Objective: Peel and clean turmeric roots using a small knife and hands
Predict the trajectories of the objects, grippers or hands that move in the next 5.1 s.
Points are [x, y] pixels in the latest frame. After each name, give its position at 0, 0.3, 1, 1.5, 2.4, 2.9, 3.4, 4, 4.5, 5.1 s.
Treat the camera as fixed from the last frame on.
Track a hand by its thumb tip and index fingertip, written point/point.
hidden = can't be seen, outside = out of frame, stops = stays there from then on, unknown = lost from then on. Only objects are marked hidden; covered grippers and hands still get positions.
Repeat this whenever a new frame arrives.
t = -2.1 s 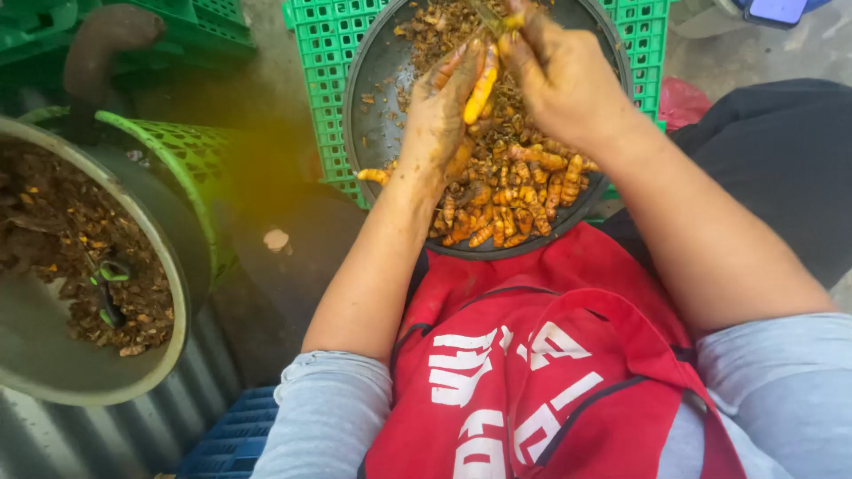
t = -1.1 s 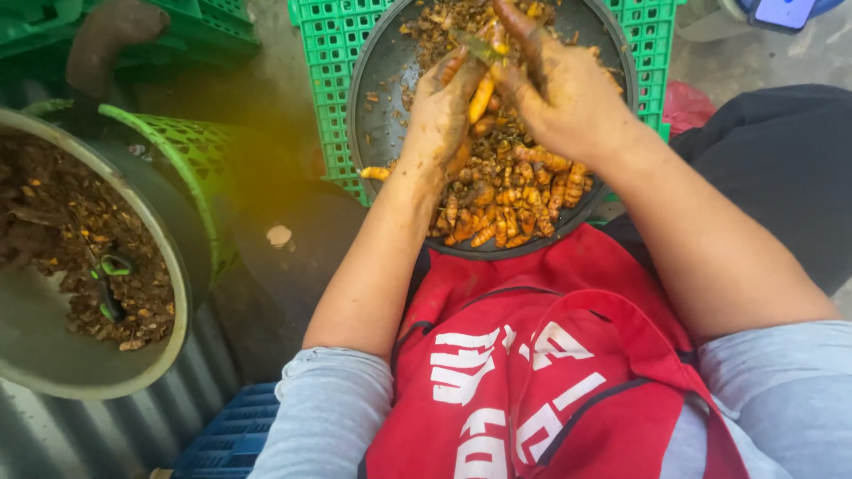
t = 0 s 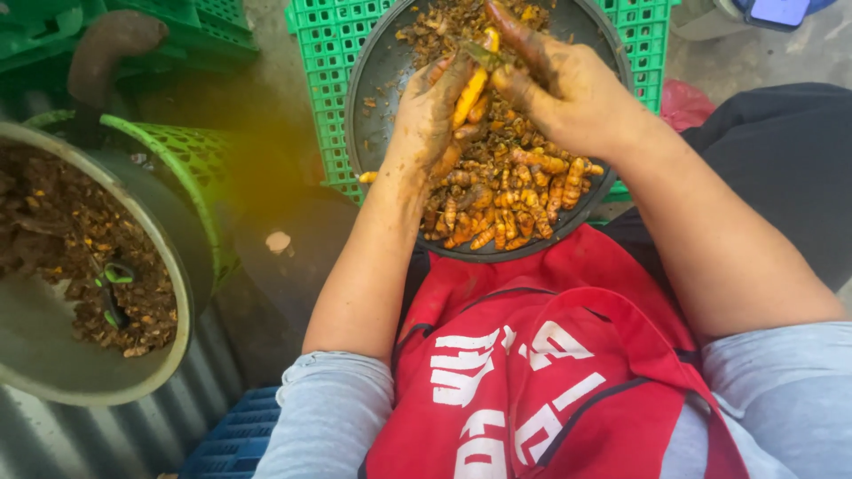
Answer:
small knife with wooden handle: [487, 60] [485, 62] [482, 62] [468, 70] [467, 93] [480, 75] [473, 82] [470, 84] [510, 22] [497, 27]
long turmeric root: [473, 88] [469, 89] [464, 83] [460, 83] [457, 69] [463, 89] [457, 82] [469, 72] [491, 86] [490, 92]
left hand: [472, 58]/[480, 77] [473, 61]/[474, 82] [460, 45]/[479, 66] [458, 59]/[472, 53] [436, 38]/[471, 33] [460, 51]/[474, 55] [449, 40]/[472, 50] [456, 52]/[478, 58] [484, 57]/[500, 48] [486, 67]/[501, 72]
right hand: [502, 78]/[495, 7] [502, 80]/[493, 8] [495, 76]/[486, 9] [489, 90]/[482, 14] [481, 110]/[479, 24] [483, 83]/[479, 15] [487, 98]/[479, 31] [486, 101]/[493, 26] [518, 33]/[504, 39] [512, 46]/[496, 17]

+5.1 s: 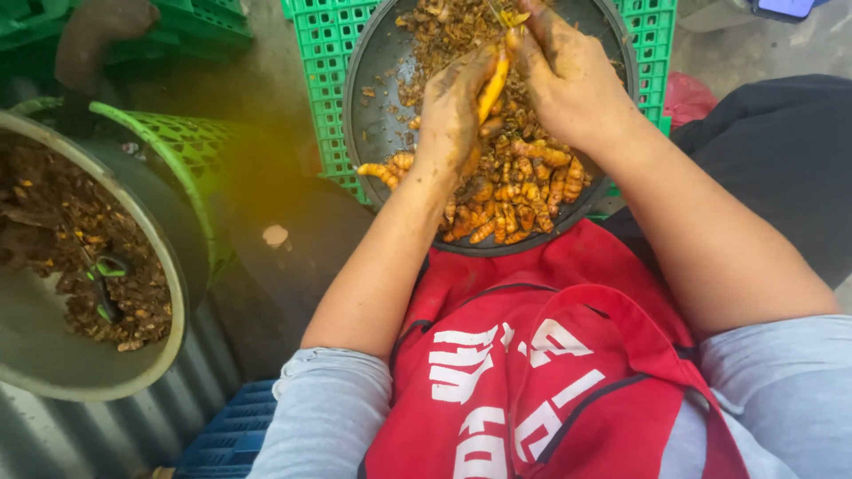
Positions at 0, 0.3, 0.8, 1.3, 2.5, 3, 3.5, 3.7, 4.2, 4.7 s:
small knife with wooden handle: [502, 15] [486, 36] [488, 22] [488, 50] [501, 60] [496, 45] [491, 29] [488, 21] [485, 51] [486, 52]
long turmeric root: [493, 82] [484, 87] [492, 84] [486, 70] [489, 53] [500, 54] [495, 49] [492, 41] [489, 30] [491, 37]
left hand: [489, 56]/[504, 62] [477, 59]/[500, 60] [489, 72]/[500, 44] [486, 56]/[488, 30] [489, 58]/[491, 27] [485, 58]/[494, 32] [482, 54]/[493, 32] [487, 63]/[479, 28] [488, 62]/[477, 30] [480, 65]/[472, 37]
right hand: [517, 35]/[500, 3] [501, 59]/[504, 8] [510, 50]/[494, 11] [504, 63]/[492, 10] [503, 60]/[517, 17] unknown

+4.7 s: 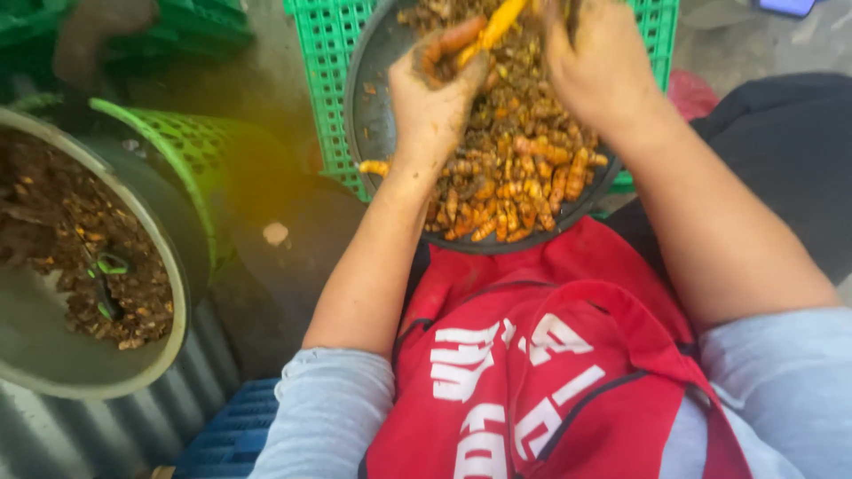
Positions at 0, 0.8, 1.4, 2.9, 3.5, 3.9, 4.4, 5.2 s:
small knife with wooden handle: [490, 44] [491, 45] [511, 11] [530, 62] [512, 67] [496, 44] [479, 69] [531, 72]
long turmeric root: [495, 28] [492, 15] [486, 29] [520, 14] [511, 11] [508, 26] [484, 47] hidden
left hand: [484, 56]/[476, 28] [483, 55]/[472, 41] [481, 60]/[476, 46] [491, 54]/[481, 51] [476, 51]/[461, 53] [472, 58]/[461, 67] [459, 79]/[454, 62] [496, 37]/[478, 12]

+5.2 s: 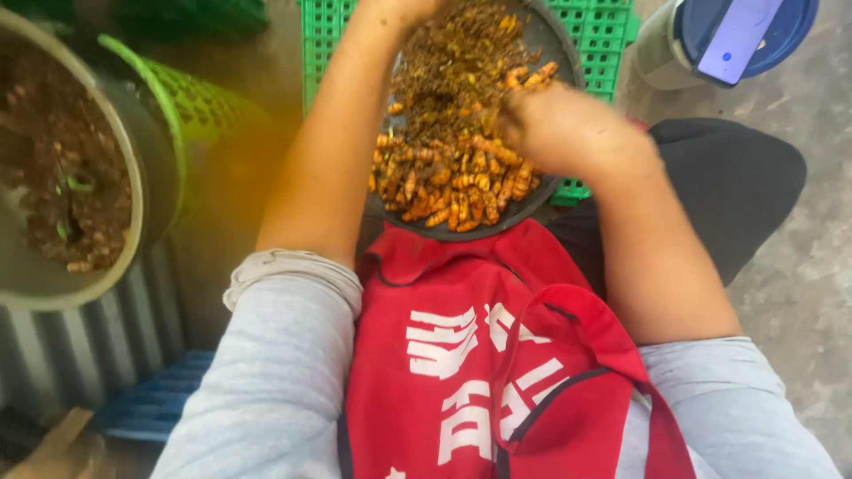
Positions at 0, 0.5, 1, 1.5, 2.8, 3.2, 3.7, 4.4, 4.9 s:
small knife with wooden handle: [494, 73] [522, 79] [489, 115] [477, 106] outside [462, 6] [471, 37] [478, 17] [465, 36]
short turmeric root: hidden hidden [393, 88] [406, 78] [439, 30] [454, 23] [451, 12] [469, 14] [454, 13]
left hand: [465, 35]/[454, 11] [386, 109]/[386, 72] [407, 104]/[394, 87] [422, 85]/[415, 77] [426, 37]/[434, 15] [440, 27]/[443, 8] [434, 24]/[457, 2] [455, 18]/outside [447, 23]/outside
right hand: [496, 128]/[512, 121] [532, 97]/[544, 98] unknown

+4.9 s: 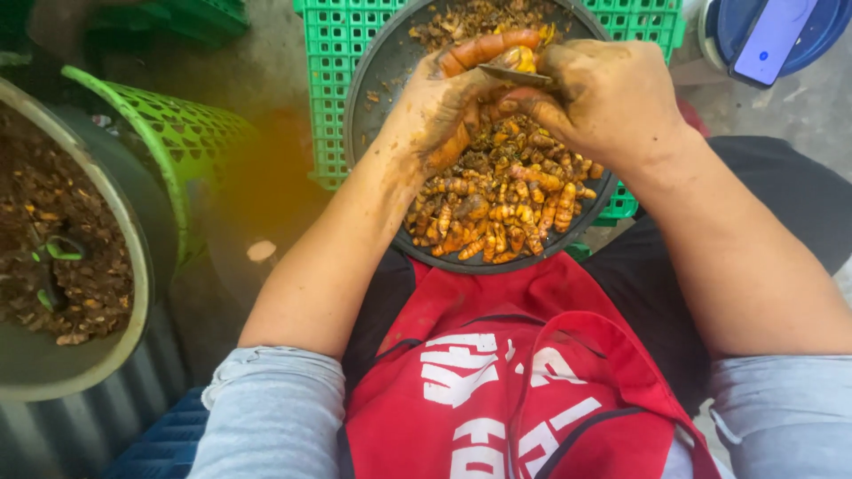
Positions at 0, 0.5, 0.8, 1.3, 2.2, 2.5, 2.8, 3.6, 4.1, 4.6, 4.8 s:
small knife with wooden handle: [522, 77] [528, 61] [531, 59] [530, 39] [526, 38] [535, 60] [522, 60] [531, 42] [518, 60] [514, 27] [483, 53]
short turmeric root: [522, 61] [521, 66] [518, 62] [516, 51] [512, 49] [519, 39] [513, 43] [516, 45] [503, 31] [496, 20] [491, 23]
left hand: [515, 74]/[532, 37] [502, 74]/[530, 38] [503, 64]/[530, 30] [503, 57]/[524, 23] [501, 57]/[517, 20] [502, 55]/[521, 19] [505, 54]/[519, 24] [500, 48]/[506, 21] [494, 38]/[502, 8] [490, 39]/outside [478, 48]/[488, 1]
right hand: [510, 96]/[557, 76] [497, 98]/[559, 64] [494, 93]/[558, 56] [507, 74]/[546, 75] [499, 76]/[549, 48] [510, 77]/[553, 60] [507, 76]/[552, 66] [510, 61]/[552, 49] [511, 68]/[549, 69] [509, 83]/outside [508, 75]/outside

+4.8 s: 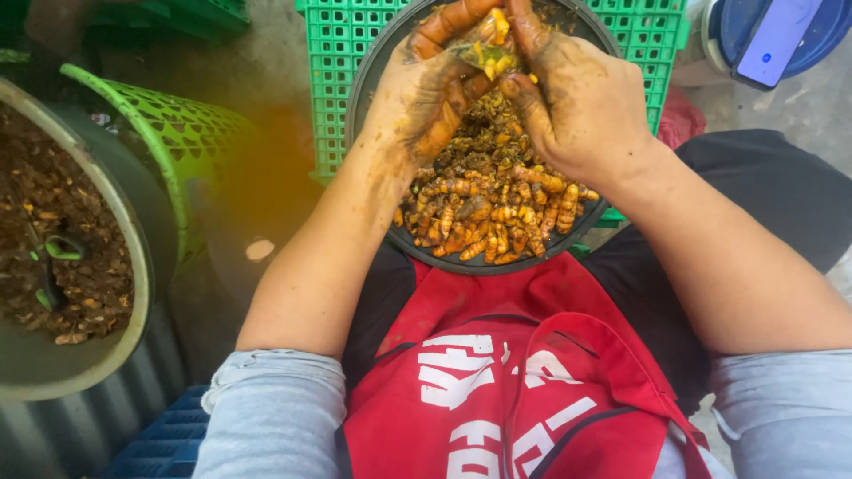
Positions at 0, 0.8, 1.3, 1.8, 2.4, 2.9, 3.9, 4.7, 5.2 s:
small knife with wooden handle: [487, 59] [502, 45] [502, 52] [509, 48] [509, 26] [513, 27] [510, 45] [507, 23] [508, 41]
short turmeric root: [495, 28] [500, 23] [504, 28] [507, 27] [504, 33] [509, 30] [504, 21] [506, 13] [493, 2]
left hand: [482, 53]/[492, 6] [486, 43]/[483, 12] [490, 44]/[491, 17] [492, 50]/[496, 16] [497, 49]/[494, 21] [498, 51]/[487, 25] [489, 42]/[492, 6] [495, 38]/[495, 4] [485, 28]/outside
right hand: [512, 80]/[514, 1] [524, 74]/[518, 1] [523, 78]/[522, 2] [525, 76]/[524, 3] [533, 58]/[522, 4] [532, 58]/[517, 7] [525, 70]/[522, 0] [526, 57]/outside [521, 67]/outside

